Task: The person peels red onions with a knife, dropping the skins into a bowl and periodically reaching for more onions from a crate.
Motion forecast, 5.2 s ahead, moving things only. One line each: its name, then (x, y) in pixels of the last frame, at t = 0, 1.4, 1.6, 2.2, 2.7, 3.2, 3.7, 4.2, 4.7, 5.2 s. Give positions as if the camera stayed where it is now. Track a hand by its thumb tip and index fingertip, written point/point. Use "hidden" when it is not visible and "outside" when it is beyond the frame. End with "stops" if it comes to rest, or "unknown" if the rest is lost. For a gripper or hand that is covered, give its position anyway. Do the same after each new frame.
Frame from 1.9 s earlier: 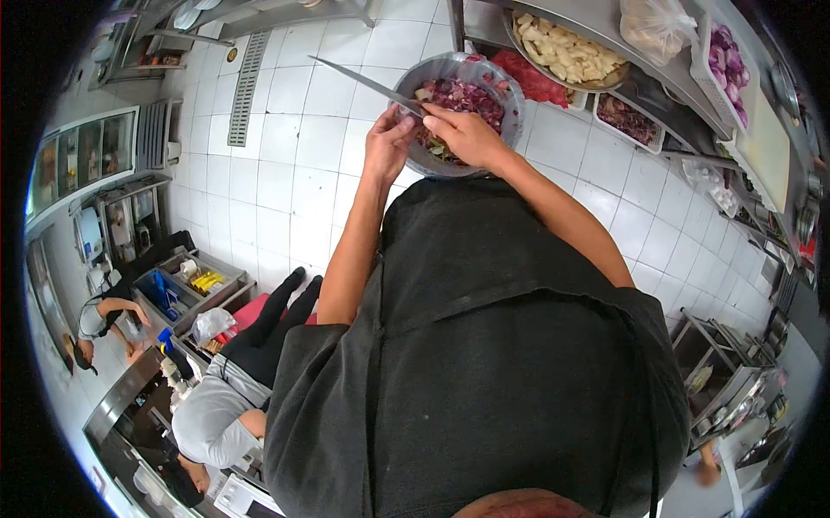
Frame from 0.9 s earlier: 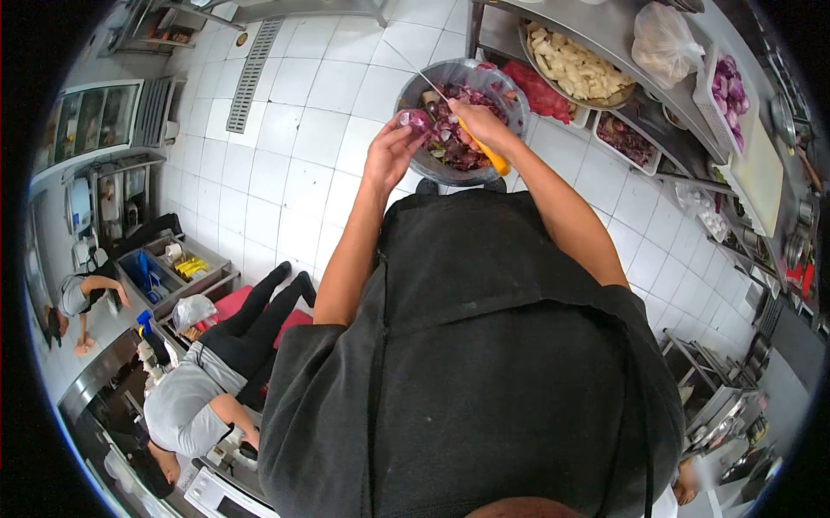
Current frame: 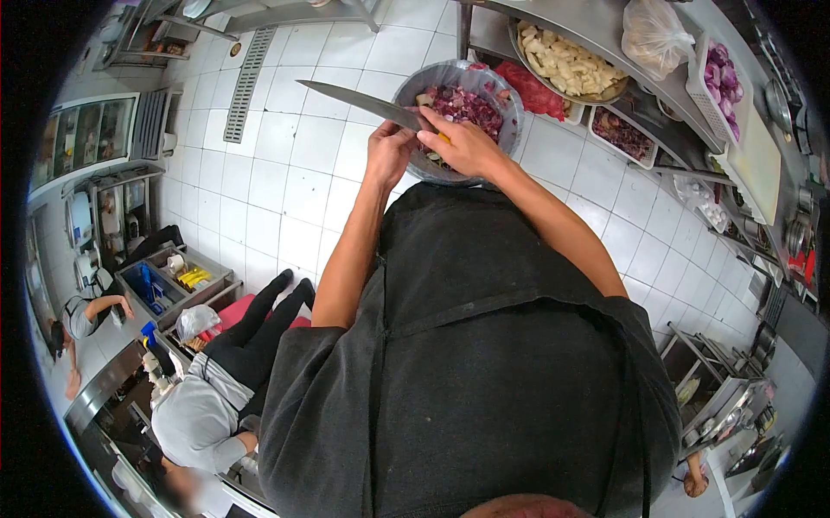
large knife with yellow handle: (394, 113) (404, 104) (411, 103) (438, 95) (420, 97) (403, 101) (426, 98) (398, 101) (424, 98) (392, 112)
red onion: (403, 128) (403, 121) (405, 122) (400, 113) (406, 112) (404, 120) (411, 112) (410, 124) (413, 116) (402, 132)
left hand: (410, 129)/(413, 113) (414, 123)/(399, 108) (416, 125)/(400, 109) (388, 116)/(400, 107) (399, 114)/(400, 103) (408, 119)/(398, 106) (395, 112)/(408, 106) (401, 116)/(416, 108) stops
right hand: (425, 136)/(428, 111) (426, 125)/(433, 106) (426, 122)/(435, 108) (447, 96)/(445, 119) (431, 108)/(440, 94) (423, 120)/(431, 97) (436, 111)/(442, 105) (424, 125)/(430, 105) (438, 116)/(444, 104) (422, 139)/(431, 105)

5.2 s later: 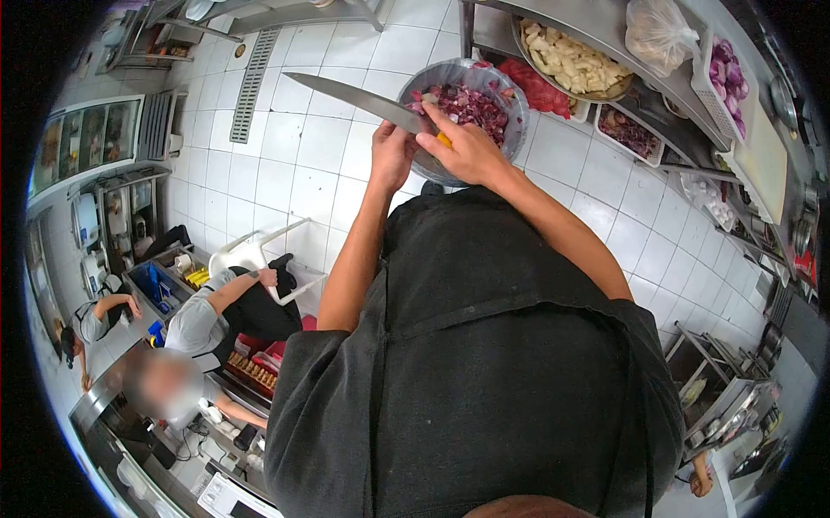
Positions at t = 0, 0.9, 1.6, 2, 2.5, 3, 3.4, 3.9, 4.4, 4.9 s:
large knife with yellow handle: (393, 113) (396, 109) (426, 102) (439, 92) (437, 97) (396, 103) (394, 107) (429, 95) (431, 105) (386, 114)
red onion: (405, 132) (404, 127) (406, 126) (402, 121) (400, 117) (396, 121) (395, 122) (399, 125) (393, 120) (388, 126)
left hand: (406, 119)/(415, 111) (413, 123)/(417, 109) (400, 134)/(403, 113) (400, 125)/(398, 109) (398, 120)/(390, 101) (412, 123)/(404, 109) (413, 121)/(406, 109) (407, 132)/(398, 114) (396, 126)/(389, 110) (404, 124)/(401, 110)
right hand: (423, 139)/(432, 104) (426, 134)/(430, 106) (442, 102)/(448, 134) (448, 93)/(452, 117) (442, 97)/(440, 110) (420, 124)/(433, 103) (419, 128)/(427, 104) (437, 101)/(433, 119) (432, 106)/(435, 113) (414, 137)/(423, 109)

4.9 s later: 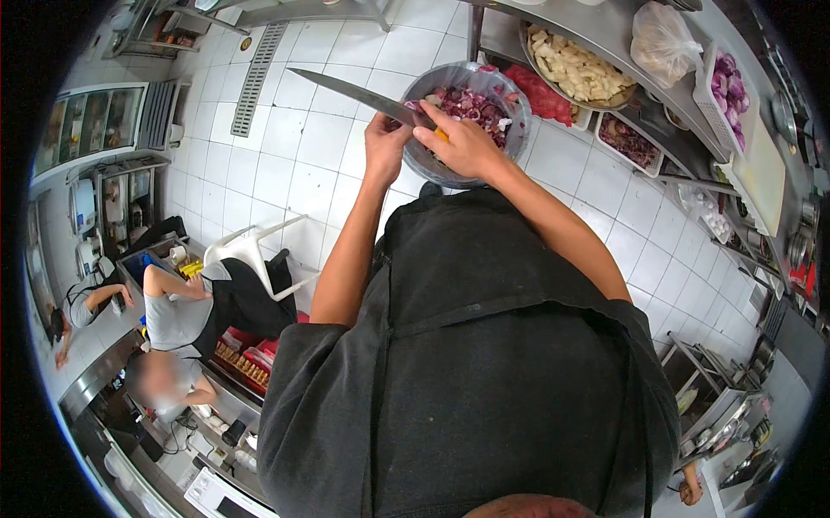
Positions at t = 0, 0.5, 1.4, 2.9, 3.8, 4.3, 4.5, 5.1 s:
large knife with yellow handle: (394, 110) (420, 110) (421, 103) (446, 95) (510, 156) (607, 251) (627, 260) (603, 305)
red onion: (394, 123) (410, 120) (402, 121) (399, 131) (406, 156) (592, 137) (693, 154) (763, 140)
left hand: (411, 121)/(408, 108) (412, 128)/(406, 111) (404, 127)/(399, 110) (397, 141)/(392, 116) (402, 142)/(407, 141) (597, 128)/(597, 129) (701, 146)/(700, 146) (773, 137)/(770, 138)
right hand: (421, 134)/(430, 107) (428, 110)/(431, 128) (434, 113)/(443, 105) (453, 94)/(460, 120) (505, 163)/(520, 153) (612, 243)/(608, 247) (627, 256)/(618, 262) (601, 300)/(596, 306)

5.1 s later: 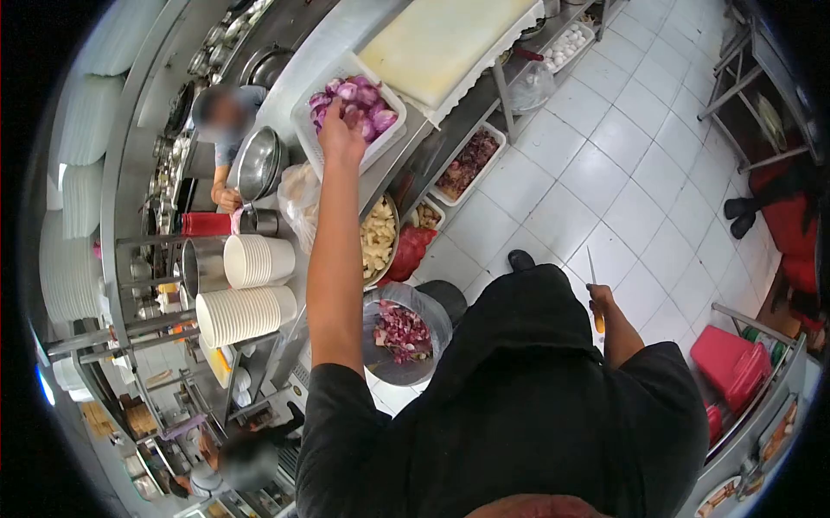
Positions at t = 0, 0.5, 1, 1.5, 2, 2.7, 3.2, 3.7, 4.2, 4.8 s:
large knife with yellow handle: (594, 284) (571, 243) (464, 279) (424, 334) (490, 274) (481, 189) (470, 184) (461, 187) (483, 193) (483, 282)
red onion: hidden hidden hidden hidden hidden hidden hidden hidden (467, 166) (414, 259)
left hand: (339, 99)/(343, 100) (383, 287)/(386, 291) (383, 363)/(371, 358) (395, 416)/(397, 415) (369, 287)/(364, 279) (371, 203)/(358, 186) (378, 200)/(359, 188) (375, 201)/(359, 187) (370, 203)/(359, 185) (405, 278)/(394, 276)
right hand: (587, 285)/(590, 294) (565, 244)/(570, 255) (477, 293)/(474, 267) (439, 339)/(433, 335) (514, 289)/(499, 265) (477, 193)/(477, 197) (465, 189)/(467, 195) (459, 191)/(460, 194) (486, 202)/(485, 196) (507, 301)/(496, 286)

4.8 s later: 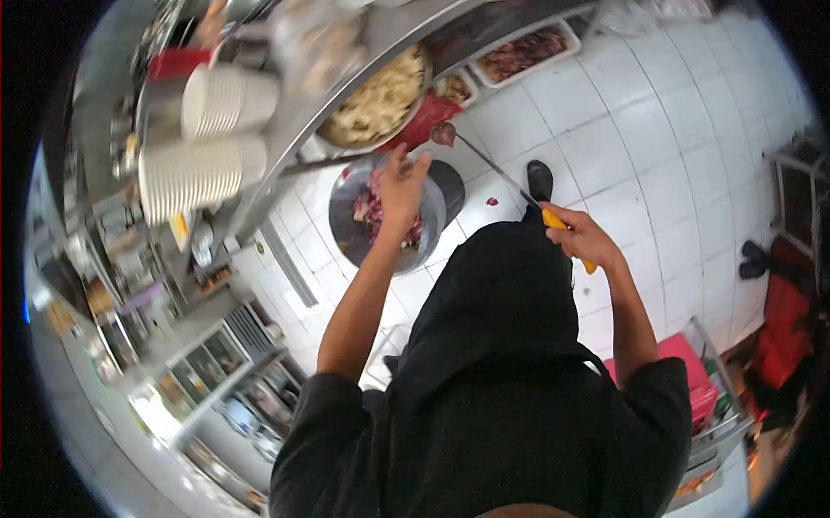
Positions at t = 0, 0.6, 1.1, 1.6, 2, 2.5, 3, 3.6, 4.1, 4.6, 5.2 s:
large knife with yellow handle: (527, 197) (363, 320) (319, 308) (314, 307) (309, 318) (282, 326) (280, 334) (277, 324) (283, 318) (289, 298) (293, 303)
red onion: (444, 133) (296, 319) (271, 319) (274, 312) (281, 312) (298, 318) (296, 328) (299, 320) (305, 312) (303, 311) (316, 310)
left hand: (425, 156)/(407, 149) (294, 313)/(298, 304) (273, 321)/(264, 311) (276, 316)/(274, 305) (283, 315)/(278, 305) (304, 320)/(294, 311) (302, 325)/(292, 318) (297, 323)/(295, 308) (304, 319)/(300, 305) (298, 322)/(298, 303) (305, 317)/(309, 302)
right hand: (550, 234)/(539, 208) (389, 346)/(382, 313) (336, 323)/(334, 290) (329, 319)/(327, 286) (321, 331)/(320, 299) (295, 336)/(295, 307) (290, 343)/(289, 315) (288, 334)/(291, 310) (287, 323)/(311, 324) (289, 296)/(311, 301) (294, 301)/(314, 306)

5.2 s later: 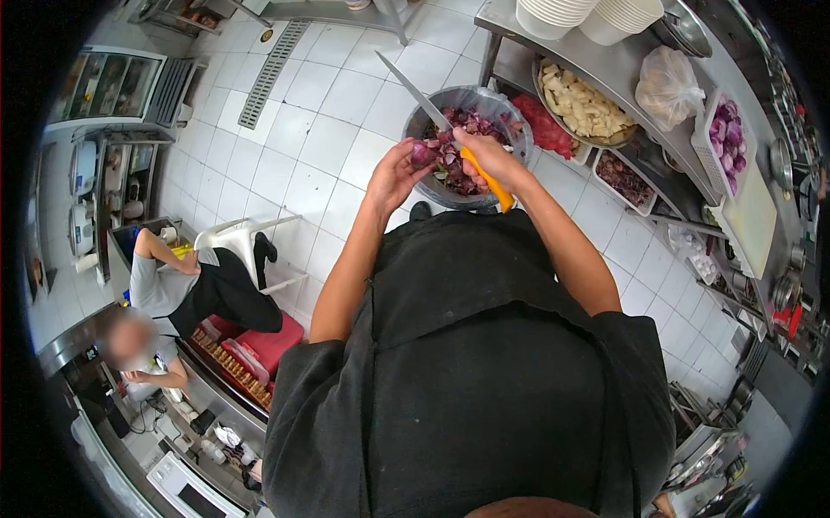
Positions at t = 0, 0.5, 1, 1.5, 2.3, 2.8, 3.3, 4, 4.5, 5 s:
large knife with yellow handle: (446, 128) (460, 135) (453, 131) (440, 136) (438, 136) (445, 130) (454, 131) (453, 128) (428, 138) (428, 147)
left hand: (408, 146)/(415, 138) (402, 146)/(411, 146) (406, 146)/(413, 145) (417, 143)/(420, 139) (425, 147)/(431, 145) (415, 149)/(426, 147) (400, 150)/(411, 146) (402, 144)/(413, 138) (408, 135)/(420, 122) (416, 140)/(422, 131)
right hand: (458, 130)/(463, 158) (465, 135)/(462, 149) (454, 126)/(455, 125) (457, 133)/(465, 177) (451, 139)/(450, 162) (454, 133)/(446, 150) (461, 134)/(460, 153) (461, 129)/(469, 123) (448, 158)/(462, 138) (447, 167)/(462, 148)

